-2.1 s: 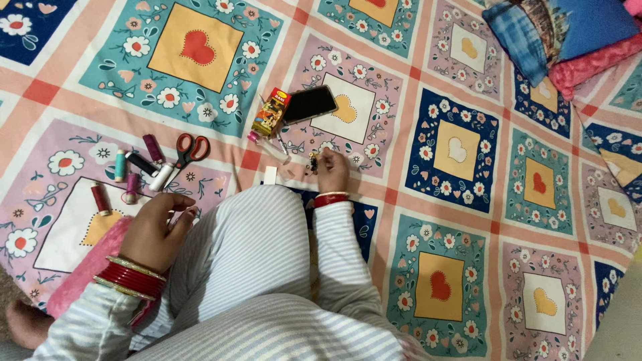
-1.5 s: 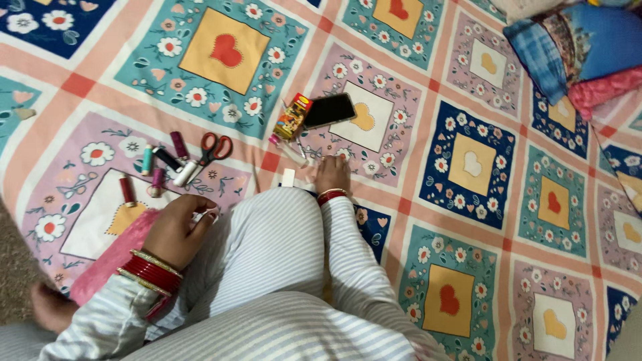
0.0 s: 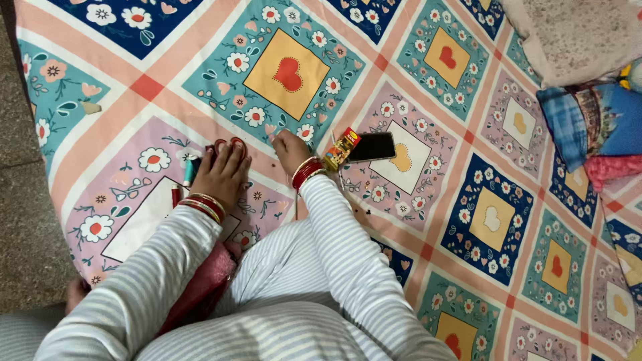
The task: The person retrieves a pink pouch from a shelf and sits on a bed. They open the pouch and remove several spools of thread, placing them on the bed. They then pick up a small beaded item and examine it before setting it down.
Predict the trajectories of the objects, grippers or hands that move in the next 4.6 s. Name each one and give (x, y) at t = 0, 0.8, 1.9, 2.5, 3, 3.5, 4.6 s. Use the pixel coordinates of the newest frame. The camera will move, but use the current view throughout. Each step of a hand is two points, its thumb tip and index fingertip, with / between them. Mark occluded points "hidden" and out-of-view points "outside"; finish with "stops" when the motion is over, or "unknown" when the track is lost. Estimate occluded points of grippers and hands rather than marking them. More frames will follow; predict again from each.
left hand: (246, 184)/(248, 155) (236, 186)/(240, 166) (250, 254)/(264, 244) (256, 245)/(265, 234) (260, 248)/(264, 232) (246, 224)/(255, 207) (258, 211)/(259, 197)
right hand: (272, 138)/(279, 147) (333, 153)/(335, 147) (347, 212)/(346, 208) (266, 170)/(265, 165) (340, 164)/(341, 159) (345, 185)/(346, 180) (292, 138)/(292, 131)

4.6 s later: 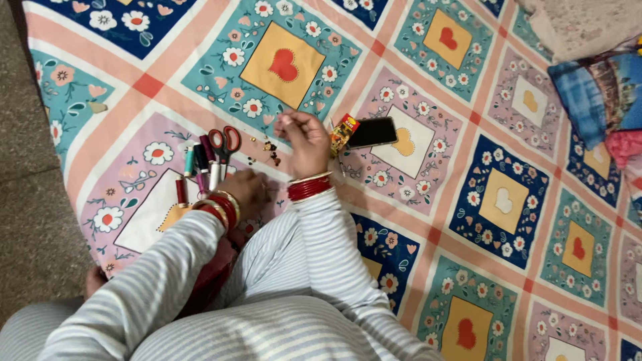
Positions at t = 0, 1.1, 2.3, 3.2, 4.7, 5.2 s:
thin sewing needle: (285, 116) (255, 141) (208, 287) (248, 148) (313, 119) (314, 117)
left hand: (260, 198)/(261, 184) (226, 166)/(235, 160) (187, 277)/(205, 260) (243, 149)/(249, 151) (244, 163)/(243, 153) (262, 172)/(256, 157)
right hand: (287, 119)/(287, 113) (260, 143)/(259, 138) (220, 311)/(217, 303) (251, 165)/(248, 139) (310, 122)/(313, 122) (311, 123)/(314, 121)

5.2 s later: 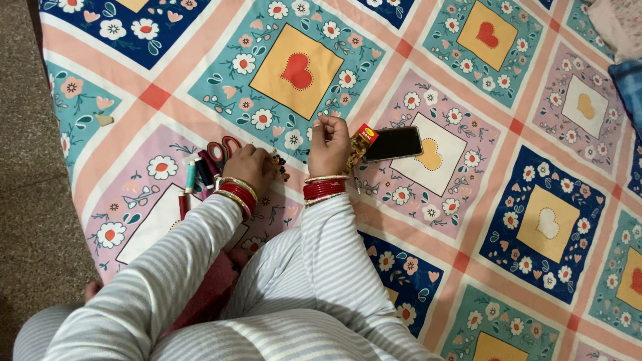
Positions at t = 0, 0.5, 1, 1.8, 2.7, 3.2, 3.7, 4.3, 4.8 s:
thin sewing needle: (320, 115) (320, 120) (326, 117) (347, 118) (360, 115) (318, 116) (287, 131) (227, 184) (196, 286)
left hand: (272, 171)/(266, 157) (263, 157)/(262, 152) (241, 147)/(235, 136) (263, 175)/(265, 175) (250, 204)/(257, 194) (242, 188)/(243, 178) (235, 176)/(237, 169) (216, 201)/(222, 190) (174, 281)/(188, 277)
right hand: (317, 121)/(320, 119) (319, 123)/(322, 121) (326, 122)/(328, 119) (346, 120)/(348, 120) (355, 118)/(357, 119) (318, 119)/(319, 117) (288, 135)/(289, 132) (239, 185)/(237, 184) (209, 284)/(207, 280)

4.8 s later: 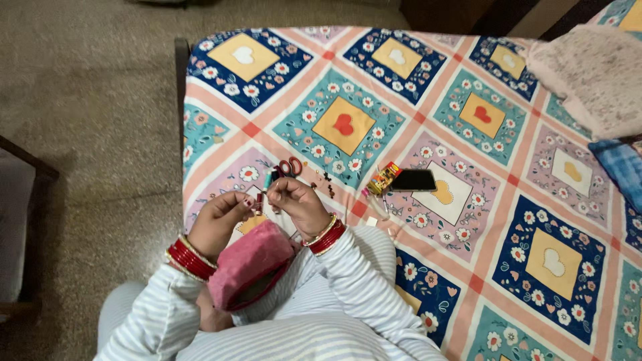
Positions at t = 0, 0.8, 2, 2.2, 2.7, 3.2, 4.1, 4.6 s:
thin sewing needle: (266, 194) (256, 207) (299, 177) (266, 195) (271, 168) hidden hidden hidden
left hand: (247, 202)/(254, 204) (169, 266)/(171, 282) (180, 265)/(202, 247) (180, 243)/(160, 221) (185, 218)/(196, 215) (192, 237)/(208, 230) (211, 215)/(210, 206) (231, 207)/(229, 200)
right hand: (274, 193)/(272, 193) (286, 194)/(280, 201) (308, 179)/(307, 179) (274, 193)/(271, 192) (280, 165)/(278, 166) (306, 174)/(307, 173) (285, 179)/(290, 175) (290, 171)/(292, 174)

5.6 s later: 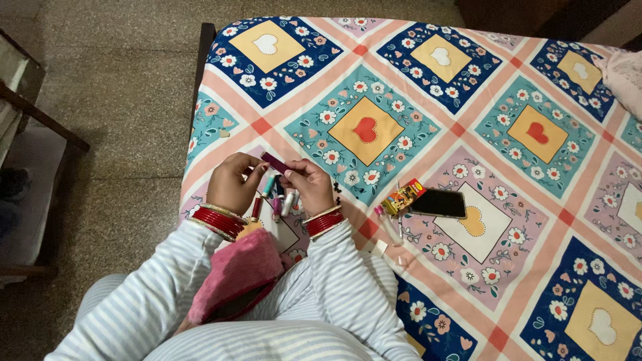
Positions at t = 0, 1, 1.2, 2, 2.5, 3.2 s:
maroon thread spool: (276, 162) (265, 178) (271, 165) (324, 157) (315, 163) (304, 169)
left hand: (264, 165)/(260, 165) (256, 165)/(249, 167) (237, 164)/(231, 169) (126, 154)/(135, 156) (80, 161)/(91, 161) (228, 169)/(229, 172)
right hand: (289, 172)/(286, 164) (280, 179)/(277, 171) (288, 170)/(288, 164) (338, 159)/(335, 156) (328, 159)/(330, 157) (274, 186)/(268, 195)

